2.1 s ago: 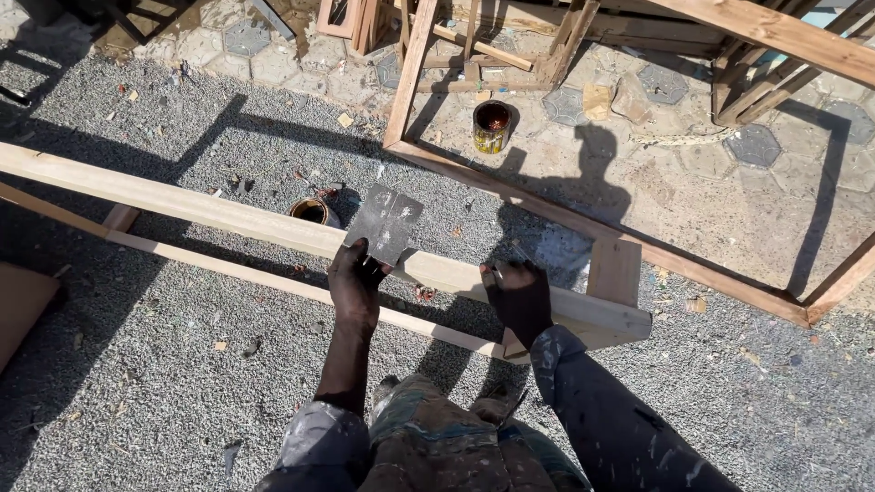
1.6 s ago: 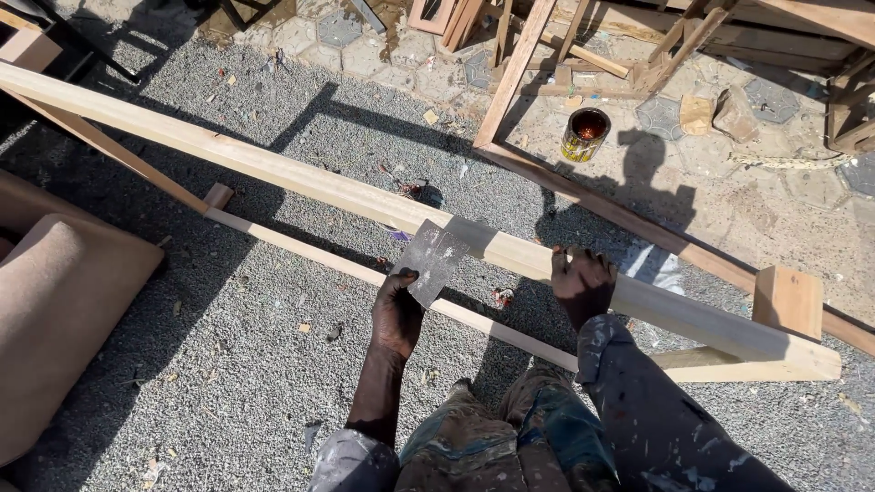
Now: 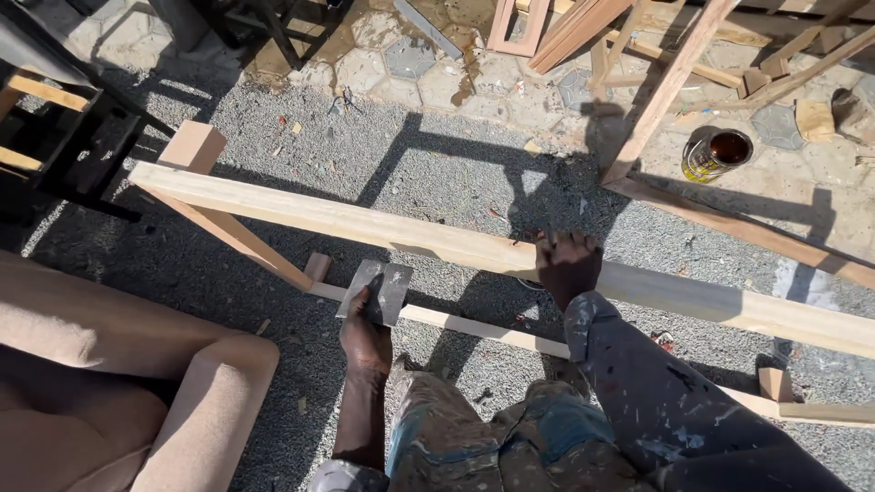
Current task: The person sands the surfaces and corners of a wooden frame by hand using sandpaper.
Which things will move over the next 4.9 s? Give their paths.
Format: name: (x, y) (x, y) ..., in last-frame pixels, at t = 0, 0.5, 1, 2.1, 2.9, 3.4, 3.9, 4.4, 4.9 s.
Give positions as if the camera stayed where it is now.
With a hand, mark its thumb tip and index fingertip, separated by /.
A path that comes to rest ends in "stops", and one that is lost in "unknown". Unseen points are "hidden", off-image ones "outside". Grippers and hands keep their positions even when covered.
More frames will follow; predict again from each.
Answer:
grey sandpaper sheet: (377, 291) (251, 231) (165, 203) (171, 174) (209, 145) (199, 153) (182, 153) (182, 147) (190, 156)
left hand: (367, 286)/(371, 283) (261, 218)/(256, 209) (178, 204)/(152, 187) (182, 204)/(181, 158) (211, 152)/(195, 140) (206, 159)/(192, 151) (201, 161)/(178, 149) (193, 161)/(172, 145) (202, 165)/(178, 153)
right hand: (541, 238)/(551, 253) (438, 215)/(453, 240) (367, 218)/(385, 231) (194, 141)/(226, 184) (157, 185)/(199, 151) (156, 197)/(186, 149) (162, 204)/(191, 159) (152, 210)/(187, 164) (133, 193)/(187, 163)

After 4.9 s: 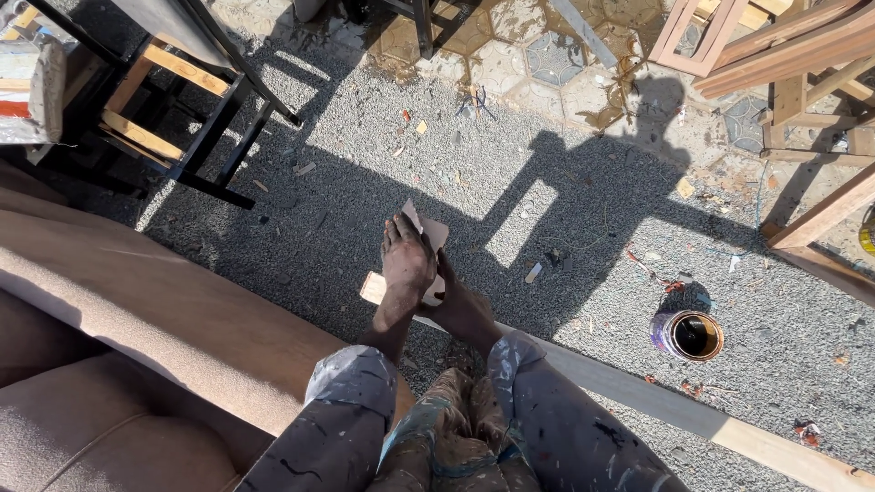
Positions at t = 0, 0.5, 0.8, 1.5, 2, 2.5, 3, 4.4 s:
grey sandpaper sheet: (410, 224) (405, 239) (420, 213) (416, 217) (412, 210) (393, 233) (428, 248) (440, 236)
left hand: (426, 238)/(393, 217) (422, 255)/(392, 232) (435, 236)/(407, 210) (432, 235)/(406, 214) (431, 240)/(405, 216) (403, 258)/(401, 253) (410, 278)/(441, 261) (427, 264)/(450, 266)
right hand: (403, 304)/(437, 253) (427, 297)/(442, 247) (426, 300)/(445, 252) (427, 296)/(442, 256) (425, 293)/(443, 248) (410, 291)/(439, 251) (463, 273)/(469, 253) (451, 256)/(461, 244)

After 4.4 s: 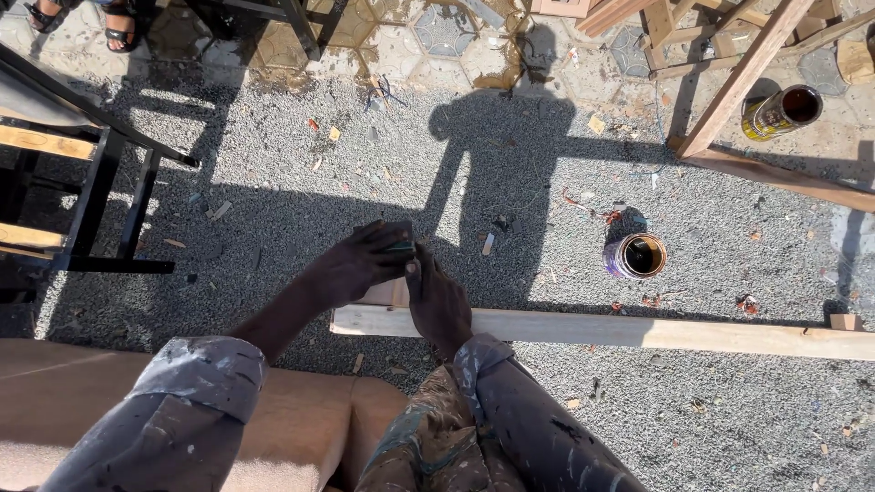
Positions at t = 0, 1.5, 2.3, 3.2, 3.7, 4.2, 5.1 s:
grey sandpaper sheet: (394, 243) (485, 145) (382, 254) (390, 251) (399, 238) (398, 246) (395, 250)
left hand: (389, 276)/(413, 271) (465, 178)/(496, 131) (368, 263)/(399, 236) (394, 281)/(418, 245) (398, 277)/(420, 238) (394, 281)/(417, 244) (394, 286)/(418, 251)
right hand: (413, 263)/(417, 245) (405, 276)/(416, 261) (400, 288)/(399, 261) (446, 239)/(462, 229) (519, 173)/(539, 154) (416, 246)/(416, 266) (421, 232)/(410, 263)

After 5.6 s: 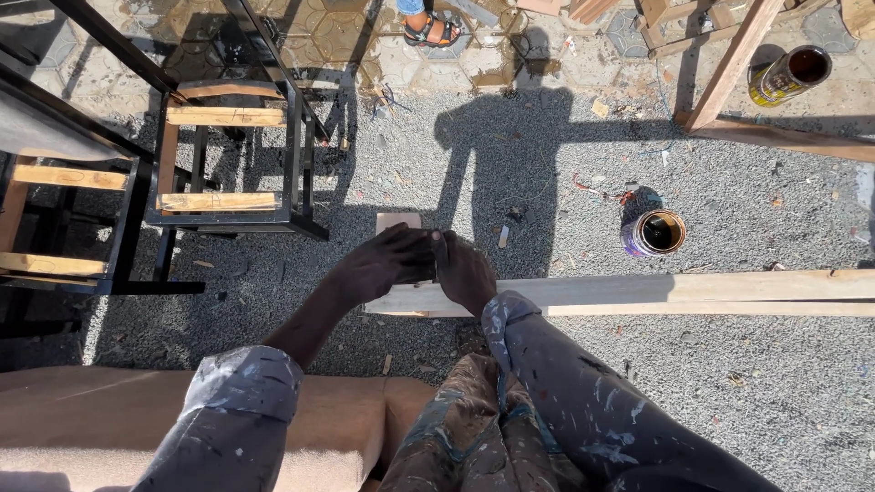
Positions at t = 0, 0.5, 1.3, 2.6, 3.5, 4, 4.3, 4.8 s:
grey sandpaper sheet: (416, 254) (411, 224) (415, 254) (348, 233) (366, 258) (366, 225) (357, 270) (374, 265)
left hand: (420, 274)/(438, 264) (404, 253)/(434, 245) (404, 265)/(435, 261) (367, 246)/(362, 244) (375, 252)/(380, 275) (369, 215)/(374, 232) (355, 266)/(356, 264) (366, 256)/(376, 263)
right hand: (435, 232)/(440, 245) (436, 239)/(441, 233) (439, 233)/(443, 242) (425, 247)/(436, 253) (415, 277)/(428, 305) (415, 283)/(429, 305) (421, 292)/(433, 258) (409, 294)/(422, 260)

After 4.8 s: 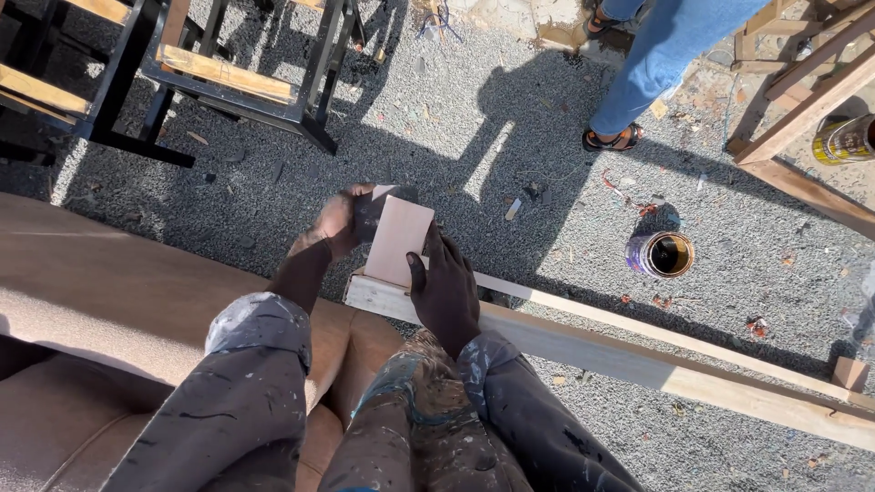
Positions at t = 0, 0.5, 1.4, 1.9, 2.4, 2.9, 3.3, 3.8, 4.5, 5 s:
grey sandpaper sheet: (379, 209) (376, 209) (366, 206) (455, 254) (447, 248) (454, 230) (453, 211) (460, 253) (441, 247) (445, 253)
left hand: (373, 198)/(382, 208) (386, 202)/(389, 221) (362, 209)/(357, 226) (446, 216)/(439, 203) (385, 232)/(385, 245) (393, 226)/(388, 235) stops
right hand: (409, 254)/(433, 222) (418, 244)/(441, 214) (413, 248)/(441, 218) (454, 252)/(456, 245) (454, 220)/(445, 235) (450, 205)/(452, 220) (459, 203)/(467, 213) (464, 223)/(471, 234) (457, 216)/(459, 214) (454, 254)/(449, 272)

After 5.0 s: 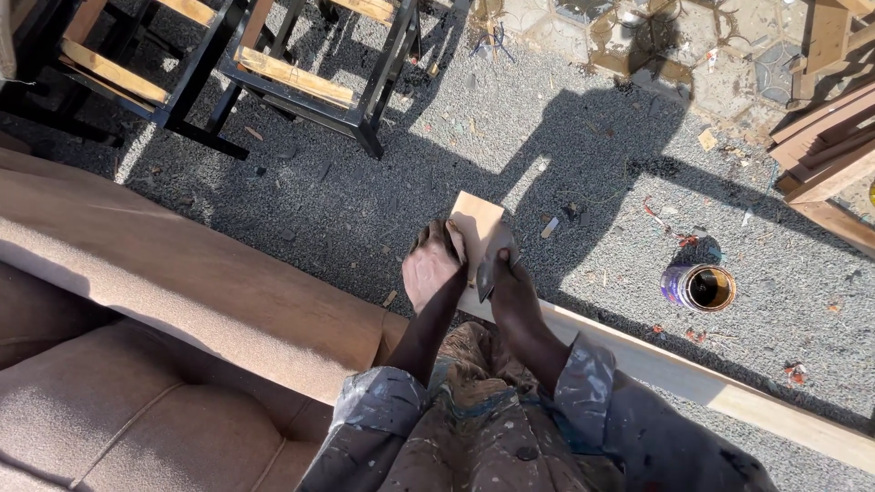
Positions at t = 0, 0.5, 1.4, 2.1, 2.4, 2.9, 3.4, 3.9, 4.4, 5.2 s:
grey sandpaper sheet: (494, 260) (492, 259) (583, 301) (662, 364) (795, 456) (524, 319) (602, 333) (610, 332) (563, 308) (527, 388)
left hand: (451, 230)/(447, 237) (486, 258)/(481, 229) (576, 340)/(617, 315) (672, 408)/(700, 384) (801, 488)/(829, 476) (543, 345)/(549, 312) (613, 365)/(629, 332) (606, 370)/(622, 337) (565, 332)/(574, 301) (528, 407)/(533, 369)
right hand: (504, 261)/(493, 279) (498, 272)/(499, 273) (786, 384)/(821, 373) (804, 415)/(805, 388) (823, 421)/(798, 394) (752, 396)/(778, 388) (736, 376)/(737, 365) (672, 327)/(683, 305) (614, 312)/(624, 299) (722, 400)/(766, 373)

